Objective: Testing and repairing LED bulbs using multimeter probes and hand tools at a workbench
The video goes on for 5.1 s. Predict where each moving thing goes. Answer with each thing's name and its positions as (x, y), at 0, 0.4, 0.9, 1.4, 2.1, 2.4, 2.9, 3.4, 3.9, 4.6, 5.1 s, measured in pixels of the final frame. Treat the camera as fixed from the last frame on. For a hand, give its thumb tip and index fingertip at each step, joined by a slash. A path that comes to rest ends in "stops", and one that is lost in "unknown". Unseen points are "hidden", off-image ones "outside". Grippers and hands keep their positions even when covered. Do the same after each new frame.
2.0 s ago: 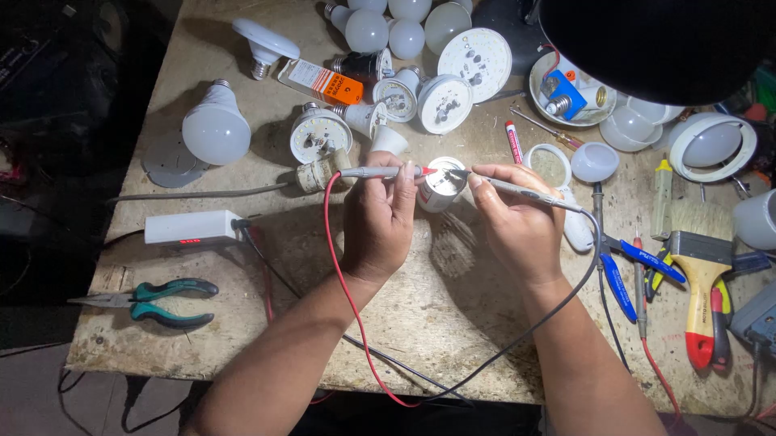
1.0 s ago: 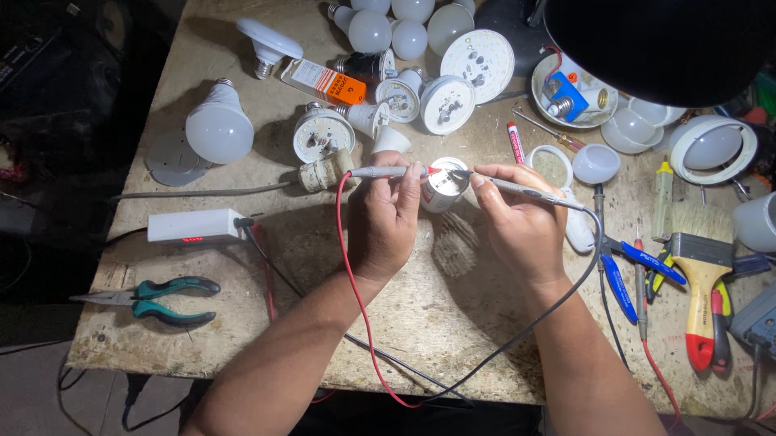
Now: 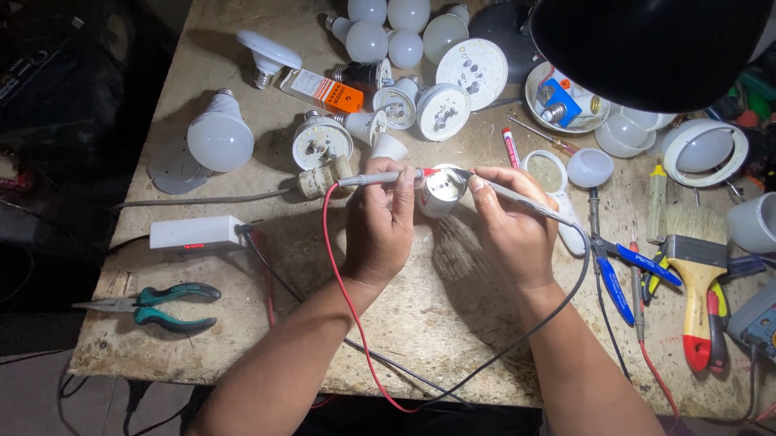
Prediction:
red-tipped test probe with red lead: (384, 178) (387, 181) (389, 180) (407, 190) (437, 205) (512, 213) (539, 181) (524, 190) stops
black-tipped test probe with black lead: (514, 196) (516, 195) (514, 197) (528, 201) (459, 239) (382, 217) (385, 177) (391, 177) stops
left hand: (407, 169)/(405, 177) (415, 172)/(413, 182) (413, 176)/(411, 181) (425, 181)/(420, 173) (437, 196)/(432, 196) (424, 182)/(411, 180) (421, 169)/(419, 171) (422, 170)/(418, 172) (426, 171)/(420, 173) (427, 173)/(421, 173) (426, 178)/(419, 173)
right hand: (475, 178)/(476, 171) (474, 182)/(475, 177) (474, 183)/(474, 179) (498, 172)/(504, 154) (443, 224)/(436, 181) (494, 189)/(502, 170) (507, 165)/(510, 153) (487, 180)/(490, 177) (486, 183)/(487, 178) (483, 184)/(482, 177) (481, 184)/(481, 176)

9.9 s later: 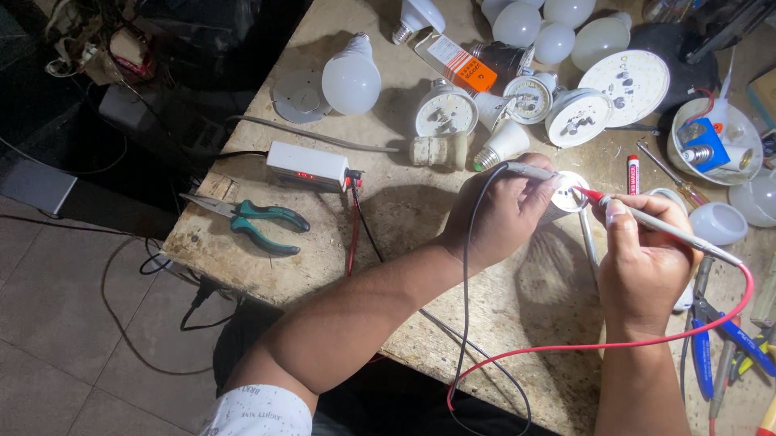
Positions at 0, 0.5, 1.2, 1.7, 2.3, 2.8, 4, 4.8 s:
black-tipped test probe with black lead: (535, 172) (524, 172) (526, 174) (518, 171) stops

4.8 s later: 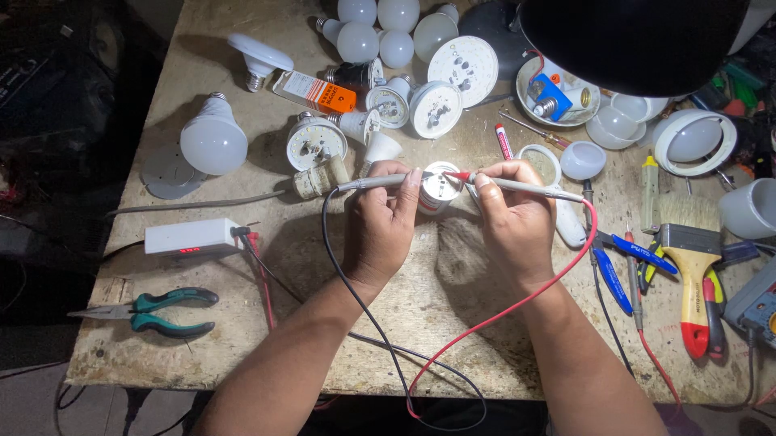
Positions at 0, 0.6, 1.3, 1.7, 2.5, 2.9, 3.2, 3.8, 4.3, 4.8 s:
red-tipped test probe with red lead: (517, 185) (516, 190) (513, 206) (501, 194) stops
black-tipped test probe with black lead: (381, 182) (380, 183) (395, 221) hidden hidden hidden hidden hidden hidden hidden
small open LED bulb with exposed board: (439, 187) (439, 187) (439, 187) (439, 187) (455, 200) (455, 213) stops
red and white marker pen: (504, 144) (504, 144) (504, 144) (504, 144) (515, 153) (572, 142) (533, 185) (645, 184) (532, 188) (530, 194)
translucent red marker cap: hidden hidden hidden hidden hidden (517, 176) (461, 200) (423, 178) (438, 194) (437, 198)
small frosted bulb dome: (583, 160) (583, 160) (583, 160) (583, 160) (618, 161) (626, 158) stops
left hand: (415, 173)/(411, 183) (419, 174)/(412, 179) (390, 199)/(414, 208) (404, 192)/(414, 159) (445, 220)/(446, 149) (452, 235)/(452, 156) (465, 214)/(464, 172) (426, 181)/(429, 171) (469, 234)/(435, 204) (458, 232)/(436, 209)
right hand: (481, 176)/(483, 173) (478, 179)/(479, 174) (522, 187)/(499, 173) (516, 181)/(519, 166) (522, 170)/(532, 169) (553, 150)/(547, 155) (502, 193)/(499, 185) (625, 187)/(595, 190) (492, 192)/(495, 184) (491, 197)/(494, 192)

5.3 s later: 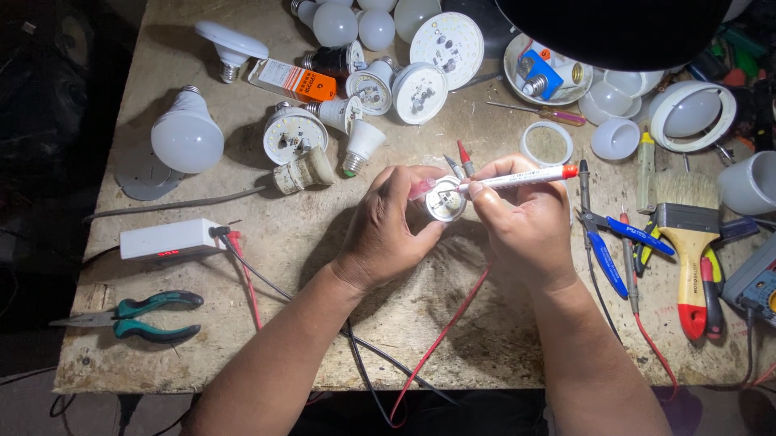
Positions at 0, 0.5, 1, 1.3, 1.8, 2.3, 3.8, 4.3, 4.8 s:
red-tipped test probe with red lead: (468, 172) (468, 172) (468, 172) (468, 172) (468, 172) (468, 172) (516, 148) (533, 159) (528, 177)
black-tipped test probe with black lead: hidden hidden hidden hidden hidden hidden (387, 194) (372, 175) (376, 165)
red and white marker pen: (513, 180) (511, 178) (539, 170) (534, 178) (511, 187) (511, 189) (509, 135) stops
translucent red marker cap: (420, 189) (419, 187) (414, 180) (406, 184) (420, 202) (431, 201) hidden hidden hidden
left hand: (447, 220)/(420, 201) (444, 222)/(421, 198) (442, 226)/(418, 194) (431, 214)/(396, 202) (445, 217)/(410, 212) (431, 208)/(413, 209) (364, 168)/(390, 144) (389, 176)/(400, 176) (404, 170)/(401, 166)
right hand: (476, 187)/(477, 180) (475, 189)/(476, 182) (500, 166)/(501, 156) (487, 175)/(487, 167) (461, 190)/(460, 178) (460, 201)/(455, 187) (515, 166)/(524, 102) (511, 141)/(518, 120) (496, 165)/(490, 162)

